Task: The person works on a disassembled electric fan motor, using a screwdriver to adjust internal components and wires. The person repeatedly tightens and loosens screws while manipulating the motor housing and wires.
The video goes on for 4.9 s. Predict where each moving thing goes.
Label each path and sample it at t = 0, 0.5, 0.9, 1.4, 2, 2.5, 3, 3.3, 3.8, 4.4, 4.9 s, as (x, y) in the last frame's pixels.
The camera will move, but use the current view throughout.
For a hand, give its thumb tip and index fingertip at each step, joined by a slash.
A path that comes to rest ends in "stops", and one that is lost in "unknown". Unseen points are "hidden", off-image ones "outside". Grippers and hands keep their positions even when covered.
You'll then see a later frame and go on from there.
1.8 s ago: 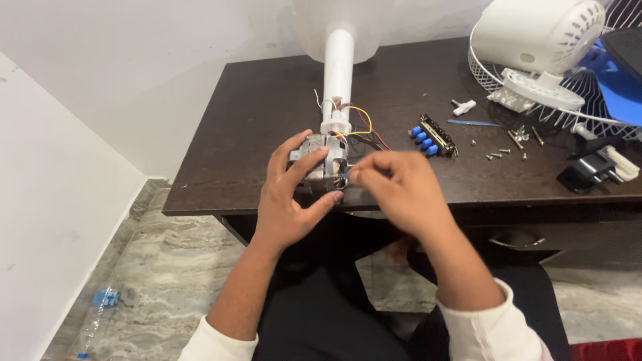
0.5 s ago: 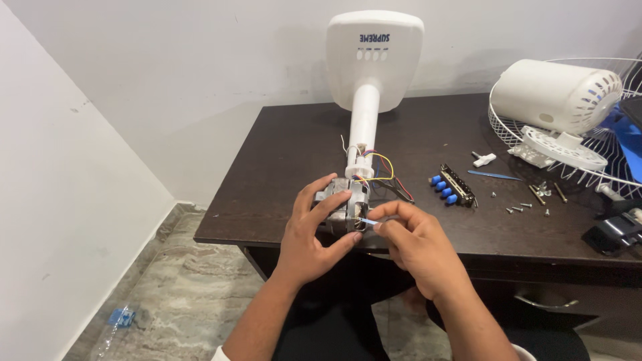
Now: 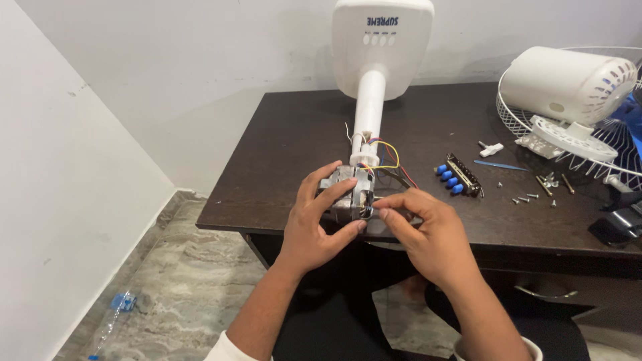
thin blue tool: (374, 209) (375, 210) (372, 209) (373, 210) (370, 212) (370, 215) (376, 217) (380, 217) (386, 219) (383, 218) hidden
right hand: (384, 214)/(378, 206) (387, 212)/(381, 203) (382, 216)/(380, 208) (383, 211)/(377, 214) (379, 216)/(376, 210) (376, 222)/(375, 211) (373, 221)/(369, 207) (378, 213)/(371, 209) (374, 219)/(376, 213) stops

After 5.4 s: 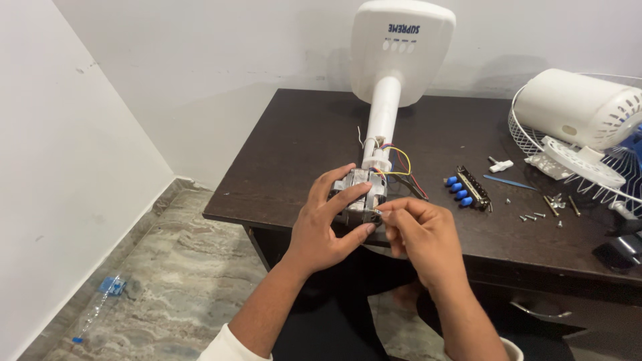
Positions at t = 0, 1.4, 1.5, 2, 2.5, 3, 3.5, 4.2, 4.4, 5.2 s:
left hand: (371, 230)/(369, 186) (372, 230)/(370, 186) (372, 230)/(370, 186) (374, 229)/(370, 187) (372, 229)/(369, 186) (370, 230)/(364, 180) (366, 228)/(357, 175) (363, 228)/(362, 175) (362, 225)/(361, 176) (359, 220)/(361, 184)
right hand: (389, 213)/(378, 214) (388, 220)/(389, 214) (389, 217)/(388, 211) (397, 212)/(384, 211) (389, 216)/(386, 214) (387, 221)/(390, 215) (384, 221)/(382, 211) (387, 216)/(387, 225) (390, 219)/(388, 220) (393, 230)/(398, 217)

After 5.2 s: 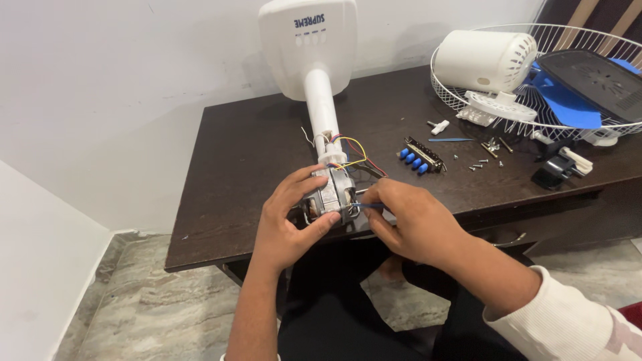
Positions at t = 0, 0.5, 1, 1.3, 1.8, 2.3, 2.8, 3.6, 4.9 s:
thin blue tool: (369, 206) (365, 205) (361, 205) (359, 204) (357, 205) (356, 206) (354, 207) (363, 205) (361, 208)
left hand: (334, 218)/(325, 182) (334, 218)/(322, 189) (334, 216)/(323, 188) (333, 221)/(323, 191) (333, 221)/(321, 195) (333, 222)/(321, 192) (331, 222)/(321, 193) (333, 221)/(324, 188) (335, 224)/(328, 187)
right hand: (368, 216)/(369, 202) (365, 213)/(362, 204) (360, 200)/(359, 211) (363, 208)/(363, 204) (365, 211)/(362, 205) (366, 200)/(365, 199) (366, 207)/(364, 203) (369, 209)/(372, 204) (370, 210)/(368, 206)

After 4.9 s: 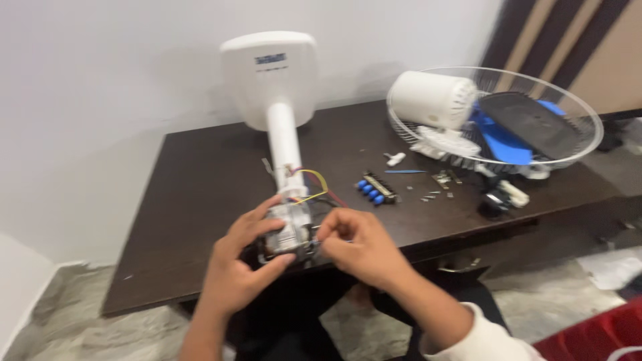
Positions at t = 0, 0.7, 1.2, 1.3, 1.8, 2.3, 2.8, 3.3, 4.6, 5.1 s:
left hand: (288, 260)/(281, 223) (288, 259)/(281, 221) (286, 262)/(279, 224) (286, 262)/(280, 225) (287, 263)/(281, 226) (284, 264)/(276, 228) (278, 267)/(275, 228) (279, 264)/(268, 236) (281, 265)/(275, 237) (284, 263)/(277, 235)
right hand: (325, 245)/(323, 240) (316, 229)/(320, 243) (315, 233)/(317, 234) (320, 242)/(320, 236) (317, 244)/(317, 244) (314, 247)/(314, 245) (315, 251)/(308, 245) (313, 248)/(311, 244) (326, 243)/(320, 241) (331, 239)/(319, 243)

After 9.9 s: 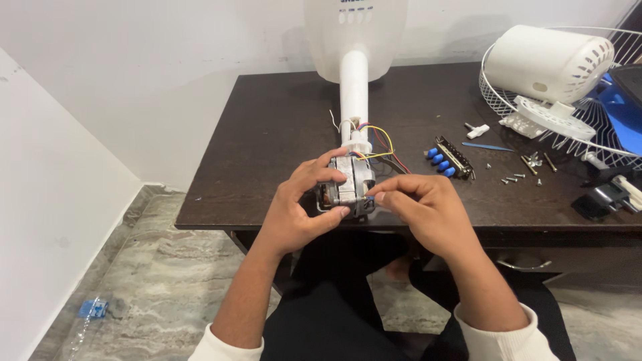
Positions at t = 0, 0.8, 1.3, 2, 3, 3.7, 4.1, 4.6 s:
thin blue tool: (372, 199) (376, 199) (393, 206) (368, 204) (372, 203) (372, 202) (374, 201) (383, 200)
left hand: (342, 215)/(342, 181) (352, 210)/(345, 162) (356, 212)/(356, 167) (358, 217)/(356, 169) (368, 216)/(365, 165) (373, 208)/(370, 183) (372, 207)/(369, 199) (372, 207)/(367, 200)
right hand: (382, 198)/(373, 199) (385, 204)/(382, 201) (373, 208)/(366, 200) (373, 206)/(371, 200) (386, 201)/(383, 201) (385, 196)/(382, 190) (382, 193)/(379, 192) (411, 206)/(394, 188)

